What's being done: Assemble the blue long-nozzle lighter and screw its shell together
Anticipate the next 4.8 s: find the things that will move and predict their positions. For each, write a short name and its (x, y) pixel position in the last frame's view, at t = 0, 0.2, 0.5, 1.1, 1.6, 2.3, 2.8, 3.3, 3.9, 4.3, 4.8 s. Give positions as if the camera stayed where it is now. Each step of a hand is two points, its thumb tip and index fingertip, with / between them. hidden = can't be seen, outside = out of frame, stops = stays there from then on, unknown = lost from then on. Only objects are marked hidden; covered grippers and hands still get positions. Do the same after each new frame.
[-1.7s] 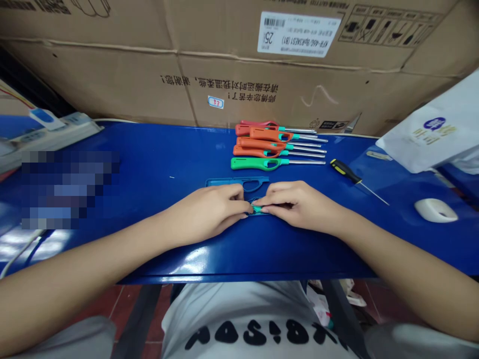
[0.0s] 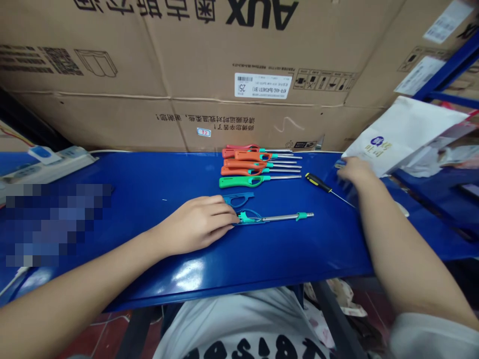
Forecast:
blue long-nozzle lighter body: (251, 218) (250, 218) (252, 219) (239, 218) stops
clear lighter fuel tank: (341, 165) (341, 164) (298, 159) (218, 197) (222, 198) (226, 210) (225, 209) (226, 209) (226, 210) stops
left hand: (232, 226)/(240, 224) (231, 225)/(235, 218) (237, 212)/(239, 199) (232, 198)/(232, 197) (233, 201)/(231, 195) (233, 215)/(228, 209) (232, 214)/(227, 207) (232, 215)/(227, 208) (234, 216)/(228, 210) stops
right hand: (330, 164)/(334, 158) (326, 163)/(328, 159) (297, 166)/(295, 163) (241, 220)/(245, 205) (244, 224)/(240, 223) (244, 218)/(245, 220) (241, 219)/(245, 220) (239, 218)/(245, 219) (242, 217)/(244, 221) stops

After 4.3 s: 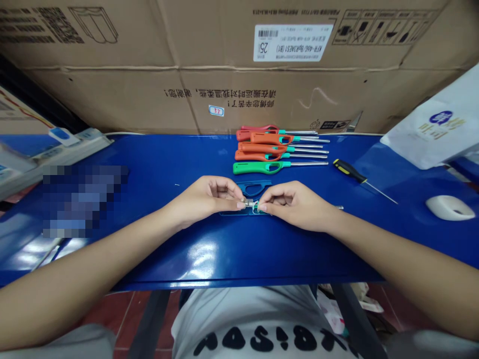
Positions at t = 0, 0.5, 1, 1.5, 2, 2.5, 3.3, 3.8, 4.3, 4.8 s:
left hand: (249, 208)/(242, 201) (249, 209)/(242, 202) (250, 210)/(243, 203) (252, 207)/(244, 201) (250, 203)/(246, 190) (250, 204)/(247, 193) (242, 201)/(244, 204) (239, 206)/(242, 208) (237, 208)/(243, 205) (236, 209)/(253, 210)
right hand: (258, 208)/(260, 213) (257, 210)/(259, 215) (257, 214)/(259, 214) (256, 208)/(259, 211) (258, 200)/(258, 203) (259, 203)/(259, 205) (262, 203)/(253, 199) (265, 207)/(262, 208) (269, 210)/(268, 212) (279, 207)/(272, 210)

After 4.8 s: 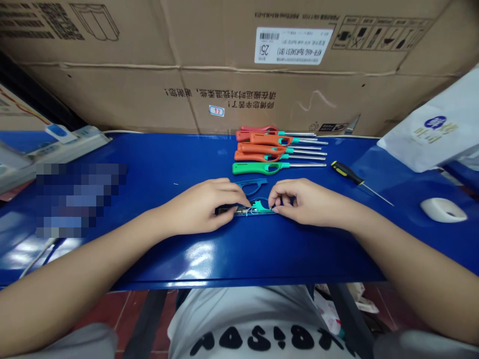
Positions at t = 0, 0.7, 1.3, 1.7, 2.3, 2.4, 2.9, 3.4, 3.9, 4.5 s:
blue lighter shell cover: (247, 185) (247, 185) (247, 185) (247, 185) (241, 189) (241, 189) (246, 185) (252, 197) (251, 204) (250, 208)
left hand: (236, 209)/(252, 210) (236, 214)/(246, 210) (234, 217)/(242, 209) (236, 217)/(244, 206) (224, 194)/(227, 193) (223, 195)/(225, 193) (230, 189)/(233, 187) (240, 192)/(240, 197) (239, 217)/(245, 205) (239, 220)/(245, 208)
right hand: (278, 208)/(271, 210) (268, 214)/(256, 212) (261, 208)/(256, 200) (273, 201)/(276, 196) (278, 186)/(262, 187) (275, 189)/(262, 189) (268, 190)/(269, 187) (263, 210)/(258, 190) (263, 215)/(258, 200) (263, 218)/(259, 202)

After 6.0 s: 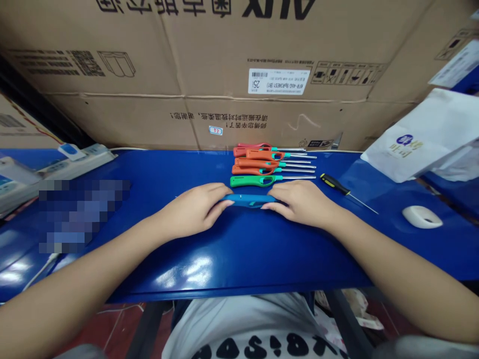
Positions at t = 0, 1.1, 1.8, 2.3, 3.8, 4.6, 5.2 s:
blue long-nozzle lighter body: (256, 202) (252, 210) (243, 192) (248, 199) (250, 202) (257, 206) (267, 211)
blue lighter shell cover: (249, 199) (240, 208) (228, 193) (234, 198) (236, 201) (243, 205) (254, 212)
black and yellow screwdriver: (344, 190) (344, 190) (344, 190) (344, 190) (344, 190) (344, 190) (336, 178)
left hand: (233, 201)/(233, 203) (236, 220)/(243, 213) (223, 200)/(228, 196) (228, 207)/(233, 202) (238, 210)/(228, 218) (232, 213)/(241, 202) (238, 221)/(243, 212)
right hand: (263, 206)/(268, 202) (263, 213)/(259, 208) (281, 196)/(280, 188) (268, 203)/(268, 199) (274, 201)/(266, 198) (277, 207)/(283, 203) (329, 179)/(331, 178)

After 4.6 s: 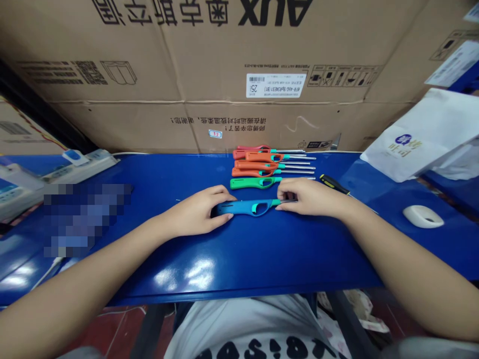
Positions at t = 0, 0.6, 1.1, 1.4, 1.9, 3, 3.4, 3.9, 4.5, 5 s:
blue long-nozzle lighter body: (257, 207) (267, 212) (265, 219) (260, 224) (263, 221) (278, 217) stops
blue lighter shell cover: (243, 207) (253, 214) (255, 221) (254, 224) (255, 224) (268, 220) stops
black and yellow screwdriver: (341, 188) (335, 178) (205, 184) (165, 188) (179, 184) (279, 182) (280, 183) (279, 185) (279, 187) (276, 190)
tiny silver screw: (177, 199) (177, 199) (177, 199) (175, 201) (178, 200) (246, 212) (249, 216) (251, 219) (251, 222) (251, 226)
left hand: (232, 215)/(241, 204) (238, 223)/(244, 214) (251, 239)/(252, 222) (252, 240)/(256, 219) (254, 239)/(256, 220) (249, 216)/(247, 218) (250, 222)/(247, 223) (251, 224)/(248, 227) (252, 226)/(248, 229) (252, 231)/(251, 231)
right hand: (277, 208)/(283, 204) (328, 180)/(331, 179) (226, 183)/(227, 174) (196, 190)/(194, 178) (210, 179)/(213, 170) (295, 161)/(294, 161) (295, 161)/(295, 162) (292, 163)/(293, 163) (292, 164)/(294, 162) (286, 177)/(285, 157)

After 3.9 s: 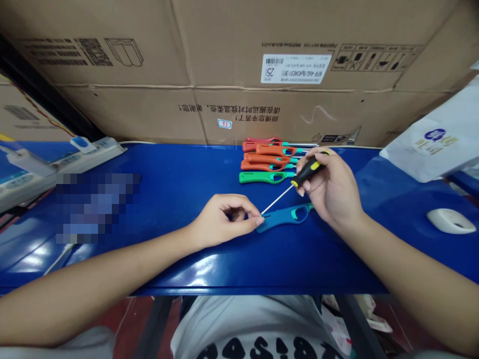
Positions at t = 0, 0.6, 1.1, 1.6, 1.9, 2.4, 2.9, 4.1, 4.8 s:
blue long-nozzle lighter body: (292, 214) (292, 214) (292, 214) (288, 217) (289, 217) (283, 217) stops
black and yellow screwdriver: (298, 181) (299, 182) (301, 186) (295, 189) (301, 186) (291, 192) (291, 195) (286, 197) (280, 196)
left hand: (263, 220)/(259, 223) (264, 223)/(258, 226) (263, 228)/(262, 228) (264, 229)/(265, 228) (266, 236)/(268, 212) (264, 243)/(276, 211) (264, 241)/(275, 216) stops
right hand: (313, 156)/(314, 157) (314, 157)/(315, 156) (311, 172)/(310, 149) (291, 192)/(298, 162) (296, 187)/(309, 150) (284, 194)/(290, 161) (283, 201)/(290, 166) (278, 205)/(282, 169) (278, 204)/(275, 162)

